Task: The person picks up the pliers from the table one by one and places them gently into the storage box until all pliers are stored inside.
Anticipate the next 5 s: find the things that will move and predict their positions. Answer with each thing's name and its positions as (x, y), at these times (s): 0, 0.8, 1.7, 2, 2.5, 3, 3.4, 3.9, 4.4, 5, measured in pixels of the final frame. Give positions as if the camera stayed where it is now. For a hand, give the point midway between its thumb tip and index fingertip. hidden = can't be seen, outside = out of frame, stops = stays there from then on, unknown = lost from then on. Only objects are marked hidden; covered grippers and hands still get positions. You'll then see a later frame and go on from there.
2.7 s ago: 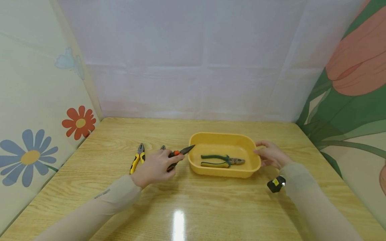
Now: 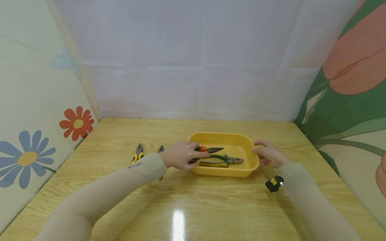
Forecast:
black and red needle-nose pliers: (201, 149) (209, 150) (215, 147) (215, 146) (218, 148) (220, 149) (216, 148) stops
left hand: (206, 160) (214, 160) (220, 156) (220, 156) (221, 156) (220, 155) (220, 154) (214, 152) (202, 151) (184, 152)

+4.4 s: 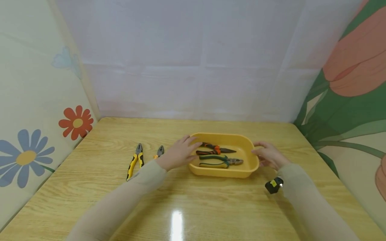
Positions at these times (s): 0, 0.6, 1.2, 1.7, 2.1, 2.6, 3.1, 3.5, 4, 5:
left hand: (202, 151) (184, 152) (167, 156) (159, 159) (154, 164) (151, 171) (149, 171) (143, 170) (142, 170) (141, 160)

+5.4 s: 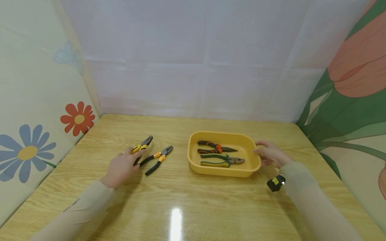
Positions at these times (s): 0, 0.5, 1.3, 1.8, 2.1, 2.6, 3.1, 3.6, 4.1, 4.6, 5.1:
yellow and black pliers: (140, 148) (143, 148) (155, 150) (162, 150) (166, 150) (174, 148) (181, 147) (188, 148) (196, 147) (199, 146) (205, 146)
left hand: (143, 158) (146, 158) (157, 161) (164, 161) (167, 160) (175, 159) (182, 157) (189, 158) (196, 157) (199, 155) (207, 156)

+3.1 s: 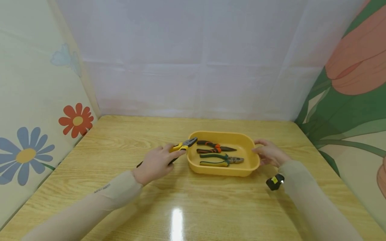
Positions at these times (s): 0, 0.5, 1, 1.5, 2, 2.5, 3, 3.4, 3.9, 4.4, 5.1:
yellow and black pliers: (180, 147) (187, 148) (195, 147) (198, 145) (204, 146) (212, 149) (216, 150) (219, 150) stops
left hand: (181, 157) (188, 158) (195, 157) (198, 155) (206, 156) (212, 158) (215, 159) (221, 158) (225, 159) (226, 158) (215, 154)

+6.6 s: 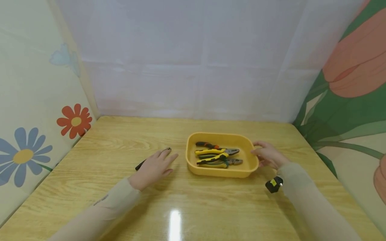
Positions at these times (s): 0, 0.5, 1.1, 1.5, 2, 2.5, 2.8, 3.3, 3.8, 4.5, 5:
black and orange pliers: (141, 164) (141, 164) (156, 157) (156, 158) (157, 158) (160, 156) (162, 151) (167, 144) (173, 142) (187, 143) (193, 143)
left hand: (178, 163) (170, 167) (164, 169) (161, 168) (165, 164) (168, 161) (169, 157) (173, 151) (180, 149) (192, 151) (197, 151)

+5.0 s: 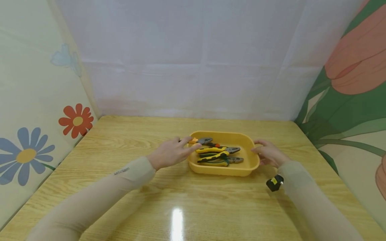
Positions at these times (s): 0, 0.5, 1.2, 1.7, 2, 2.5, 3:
black and orange pliers: (194, 142) (200, 143) (209, 145) (215, 146) (217, 146) (222, 151) (225, 155)
left hand: (198, 150) (203, 151) (210, 155) (217, 153) (219, 152) (227, 158) (229, 165)

